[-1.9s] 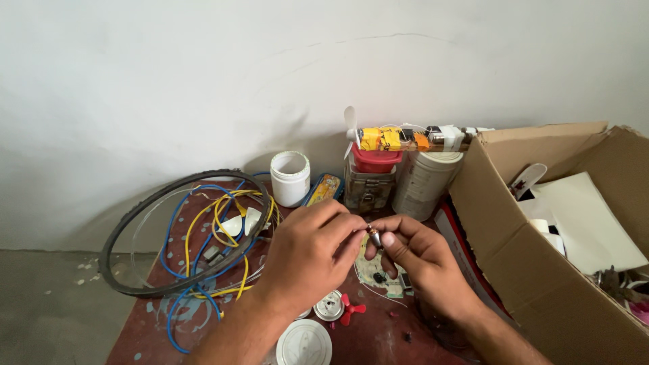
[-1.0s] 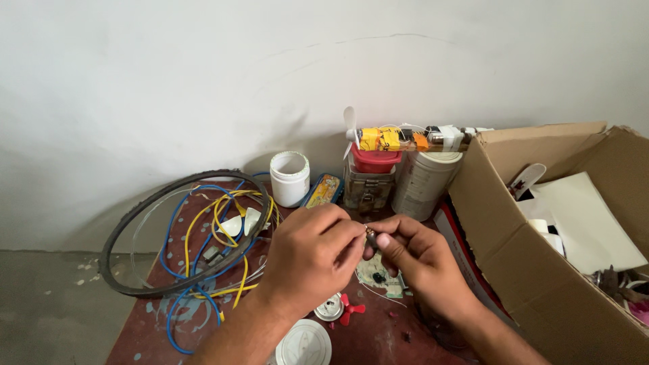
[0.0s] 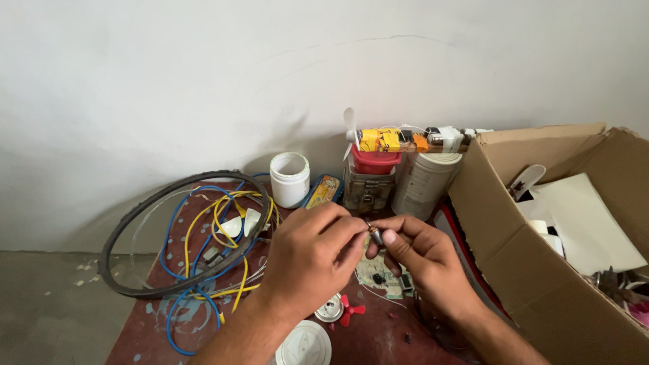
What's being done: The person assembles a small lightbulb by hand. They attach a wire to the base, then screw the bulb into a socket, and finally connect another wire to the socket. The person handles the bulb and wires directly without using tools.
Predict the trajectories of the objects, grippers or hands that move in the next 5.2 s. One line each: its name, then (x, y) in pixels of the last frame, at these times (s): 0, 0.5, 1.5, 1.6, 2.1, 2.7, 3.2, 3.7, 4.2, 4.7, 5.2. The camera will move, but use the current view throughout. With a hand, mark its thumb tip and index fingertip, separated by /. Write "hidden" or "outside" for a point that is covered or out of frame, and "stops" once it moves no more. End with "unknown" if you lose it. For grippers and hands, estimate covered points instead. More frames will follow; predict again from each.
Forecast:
small metal rotor with copper wire: (375, 235) (369, 239) (374, 236) (376, 234) (371, 231) (373, 232) (393, 222) (387, 224) (401, 218) (396, 220) (392, 225)
small dark-handled screwdriver: hidden hidden hidden hidden hidden hidden hidden (335, 262) (343, 231) (371, 210) (366, 227)
left hand: (361, 240)/(359, 229) (360, 239)/(357, 231) (360, 235)/(358, 226) (351, 224)/(348, 217) (364, 235)/(363, 221) (363, 229)/(361, 221) (338, 264)/(334, 260) (325, 266)/(326, 270) (338, 231)/(340, 224) (369, 219)/(370, 212) (372, 228)/(373, 222)
right hand: (388, 236)/(371, 229) (378, 244)/(367, 234) (385, 236)/(371, 228) (386, 235)/(372, 226) (379, 242)/(375, 228) (382, 238)/(367, 227) (399, 227)/(392, 220) (394, 228)/(382, 223) (407, 222)/(397, 215) (403, 226)/(389, 218) (399, 228)/(384, 220)

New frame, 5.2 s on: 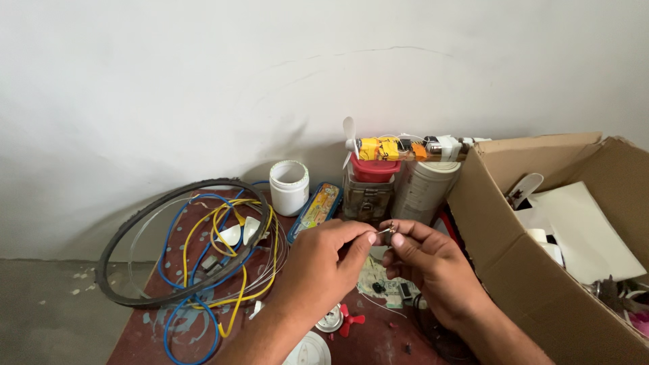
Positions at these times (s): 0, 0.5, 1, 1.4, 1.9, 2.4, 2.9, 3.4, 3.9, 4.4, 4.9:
small metal rotor with copper wire: (390, 234) (384, 244) (386, 241) (385, 240) (387, 238) (392, 234) (384, 238) (376, 245) (373, 248) stops
small dark-handled screwdriver: (365, 236) (358, 243) (358, 244) (356, 245) (355, 243) (339, 266) (323, 288) stops
left hand: (371, 237)/(372, 232) (368, 242)/(370, 244) (372, 245)/(376, 239) (368, 247)/(372, 240) (361, 248)/(365, 242) (337, 271)/(326, 273) (349, 231)/(350, 218) (363, 249)/(363, 239) (366, 253)/(366, 241) (365, 257)/(363, 246) (365, 255)/(365, 240)
right hand: (397, 238)/(383, 230) (390, 245)/(376, 241) (392, 244)/(377, 241) (393, 240)/(377, 237) (397, 238)/(381, 234) (399, 235)/(386, 232) (392, 239)/(380, 240) (389, 244)/(376, 251) (383, 246)/(372, 257) (378, 255)/(367, 254) (379, 251)/(367, 248)

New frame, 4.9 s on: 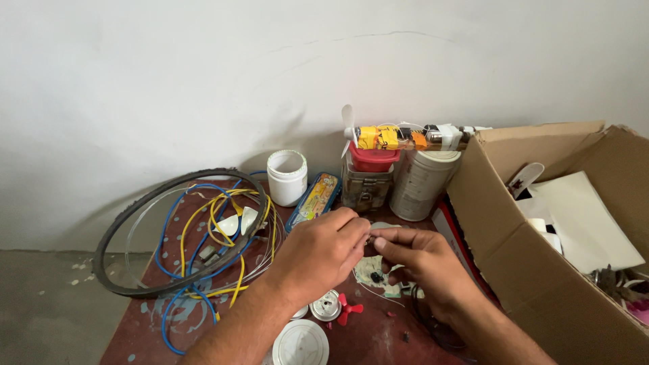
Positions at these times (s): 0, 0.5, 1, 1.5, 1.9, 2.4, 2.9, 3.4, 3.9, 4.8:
left hand: (364, 247)/(364, 232) (367, 243)/(366, 229) (367, 241)/(366, 229) (363, 234)/(361, 235) (361, 235)/(362, 240) (357, 243)/(356, 252) (353, 247)/(350, 254) (344, 233)/(342, 241) (362, 232)/(363, 220) (364, 237)/(359, 230)
right hand: (378, 243)/(366, 240) (384, 236)/(366, 237) (381, 241)/(371, 232) (375, 243)/(373, 230) (372, 243)/(373, 231) (386, 247)/(374, 233) (386, 249)/(377, 245) (379, 258)/(365, 249) (388, 237)/(372, 226) (386, 237)/(372, 226)

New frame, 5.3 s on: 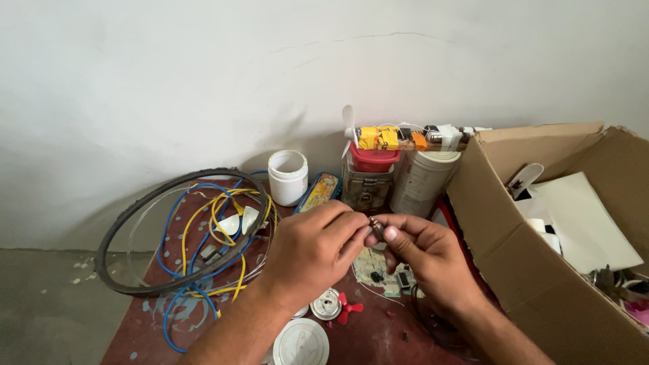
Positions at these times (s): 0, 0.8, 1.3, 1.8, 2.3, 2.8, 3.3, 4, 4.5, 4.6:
left hand: (364, 234)/(363, 222) (366, 240)/(360, 234) (364, 231)/(360, 241) (366, 233)/(364, 220) (366, 233)/(364, 224) (366, 232)/(361, 222) (366, 231)/(359, 226) (357, 218)/(355, 220) (367, 230)/(362, 222) (367, 230)/(363, 223)
right hand: (390, 232)/(373, 221) (382, 241)/(373, 227) (388, 236)/(380, 222) (388, 236)/(380, 220) (388, 234)/(375, 221) (385, 239)/(375, 224) (379, 242)/(373, 225) (390, 236)/(384, 221) stops

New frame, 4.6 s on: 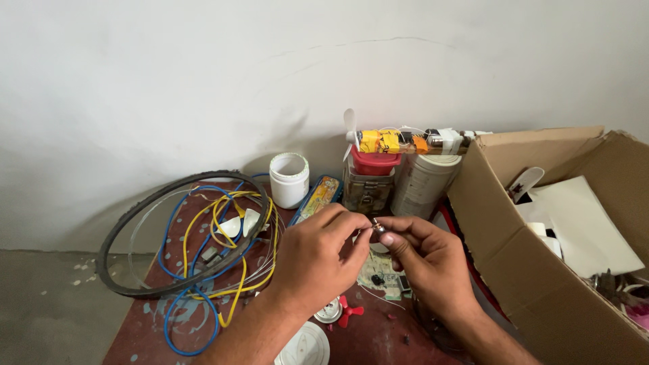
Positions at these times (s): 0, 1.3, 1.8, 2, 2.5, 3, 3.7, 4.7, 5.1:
left hand: (369, 233)/(364, 226) (370, 234)/(363, 226) (368, 240)/(365, 232) (367, 236)/(362, 229) (360, 231)/(355, 239) (381, 237)/(376, 223) (366, 237)/(361, 231) (361, 220)/(358, 219) (379, 234)/(377, 235)
right hand: (386, 239)/(379, 225) (390, 237)/(383, 223) (386, 242)/(377, 228) (383, 245)/(378, 228) (385, 242)/(379, 225) (393, 233)/(386, 220) (397, 227)/(386, 221) (393, 235)/(372, 231) (392, 231)/(377, 226)

